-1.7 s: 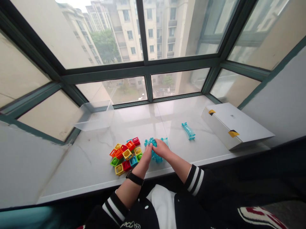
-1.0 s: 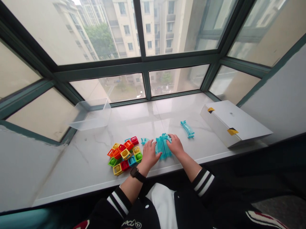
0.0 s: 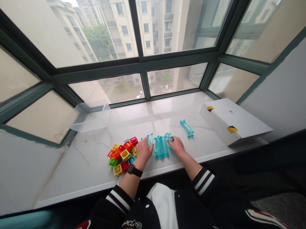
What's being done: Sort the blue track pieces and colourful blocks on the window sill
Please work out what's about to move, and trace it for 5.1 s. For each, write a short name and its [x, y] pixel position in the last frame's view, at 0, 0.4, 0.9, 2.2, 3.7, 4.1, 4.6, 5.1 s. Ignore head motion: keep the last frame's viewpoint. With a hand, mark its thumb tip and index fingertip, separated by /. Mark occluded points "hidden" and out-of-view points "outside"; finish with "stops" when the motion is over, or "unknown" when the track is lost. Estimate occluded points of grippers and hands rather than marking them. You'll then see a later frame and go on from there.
long wavy blue track piece: [187, 128] [187, 128] [187, 128] [187, 128] [185, 127] [175, 129] [156, 131] [148, 136]
bunch of translucent blue track pieces: [159, 145] [160, 145] [159, 145] [157, 145] [155, 145] stops
straight blue track piece: [164, 148] [164, 148] [164, 148] [158, 147] [157, 151] [156, 159] [156, 161] [152, 163]
left hand: [152, 144]/[148, 137] [154, 142]/[151, 138] [162, 150]/[157, 147] [153, 148]/[154, 138] [155, 143]/[156, 139] [161, 149]/[158, 139] [160, 155]/[158, 141] [161, 158]/[155, 143]
right hand: [168, 140]/[171, 138] [170, 140]/[173, 138] [169, 143]/[171, 140] [168, 144]/[167, 139] [184, 128]/[190, 122] [177, 134]/[178, 129] [161, 135]/[159, 130] [155, 137]/[153, 134]

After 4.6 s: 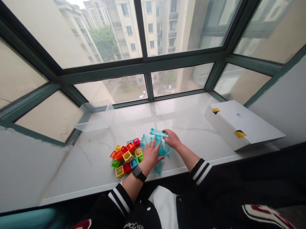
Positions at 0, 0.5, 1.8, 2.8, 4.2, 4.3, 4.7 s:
long wavy blue track piece: [159, 133] [151, 138] hidden hidden hidden hidden hidden
straight blue track piece: [158, 165] [156, 167] [168, 159] [166, 157] [161, 157] [159, 157] [156, 159]
left hand: [163, 158]/[160, 143] [164, 161]/[158, 145] [153, 163]/[156, 160] [150, 163]/[154, 156] [155, 153]/[156, 145] [152, 151]/[150, 143] [150, 154]/[149, 147]
right hand: [164, 137]/[162, 132] [157, 138]/[155, 136] [173, 162]/[169, 154] [177, 158]/[172, 152] [162, 159]/[165, 145] [160, 157]/[162, 144] [158, 155]/[159, 143]

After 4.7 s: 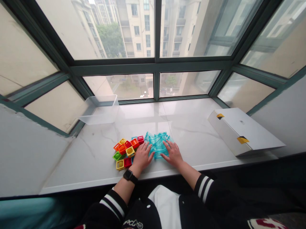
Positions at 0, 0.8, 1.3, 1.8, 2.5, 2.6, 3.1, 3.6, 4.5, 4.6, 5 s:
bunch of translucent blue track pieces: [158, 144] [150, 147] [151, 147] [152, 148] [152, 148] [152, 148] [152, 148] [152, 148] [161, 151] stops
straight blue track piece: [160, 157] [151, 159] [152, 159] [157, 159] [157, 159] [157, 159] [157, 160] [157, 159] [167, 163] stops
left hand: [154, 152]/[153, 145] [146, 160]/[145, 148] [148, 161]/[146, 150] [148, 167]/[146, 172] [149, 169]/[147, 176] [148, 167]/[147, 173] [149, 148]/[147, 141] [150, 148]/[148, 141] [159, 150]/[158, 145] stops
right hand: [161, 153]/[163, 142] [154, 158]/[155, 146] [161, 158]/[162, 146] [176, 157]/[174, 150] [176, 156]/[173, 151] [177, 154]/[175, 148] [153, 148]/[156, 136] [153, 148]/[154, 137] [165, 149]/[165, 141] stops

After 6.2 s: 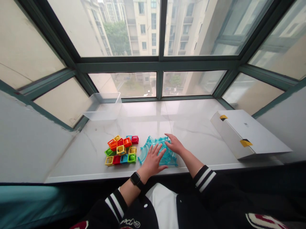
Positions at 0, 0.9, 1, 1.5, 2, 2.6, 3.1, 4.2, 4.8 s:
long wavy blue track piece: hidden [172, 134] [173, 138] [165, 149] [177, 141] [201, 134] [199, 136] stops
left hand: [167, 166]/[166, 150] [163, 155]/[161, 144] [159, 150]/[157, 142] [156, 145]/[154, 140] [151, 146]/[149, 142] [143, 156]/[143, 153] [146, 157]/[145, 154] stops
right hand: [166, 141]/[164, 134] [180, 140]/[178, 137] [182, 144]/[180, 141] [174, 157]/[173, 147] [184, 150]/[186, 144] [201, 141]/[206, 141] [198, 144]/[203, 142] stops

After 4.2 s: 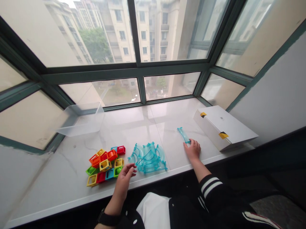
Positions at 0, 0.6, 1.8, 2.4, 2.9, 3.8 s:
left hand: [134, 167]/[134, 164] [133, 167]/[133, 165] [143, 173]/[147, 167] [142, 174]/[149, 170] [145, 175]/[149, 171] [147, 165]/[149, 163]
right hand: [185, 143]/[189, 140] [186, 143]/[191, 139] [158, 158]/[157, 156] [159, 152]/[159, 152] [165, 145]/[166, 145] [157, 149]/[157, 147]

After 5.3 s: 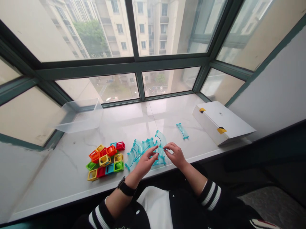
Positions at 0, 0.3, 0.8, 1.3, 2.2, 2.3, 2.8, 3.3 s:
short curved blue track piece: [161, 139] [172, 134] stops
left hand: [158, 154]/[159, 146] [157, 153]/[157, 146] [144, 154]/[145, 149] [140, 155]/[142, 152] [142, 157]/[143, 154] [142, 157]/[143, 155] [140, 157]/[141, 154] [149, 168]/[150, 155]
right hand: [166, 150]/[163, 149] [176, 143]/[174, 143] [176, 140]/[174, 139] [175, 141]/[173, 140] [175, 140]/[172, 139] [175, 140]/[172, 139] [176, 142]/[174, 138] [163, 160]/[159, 151]

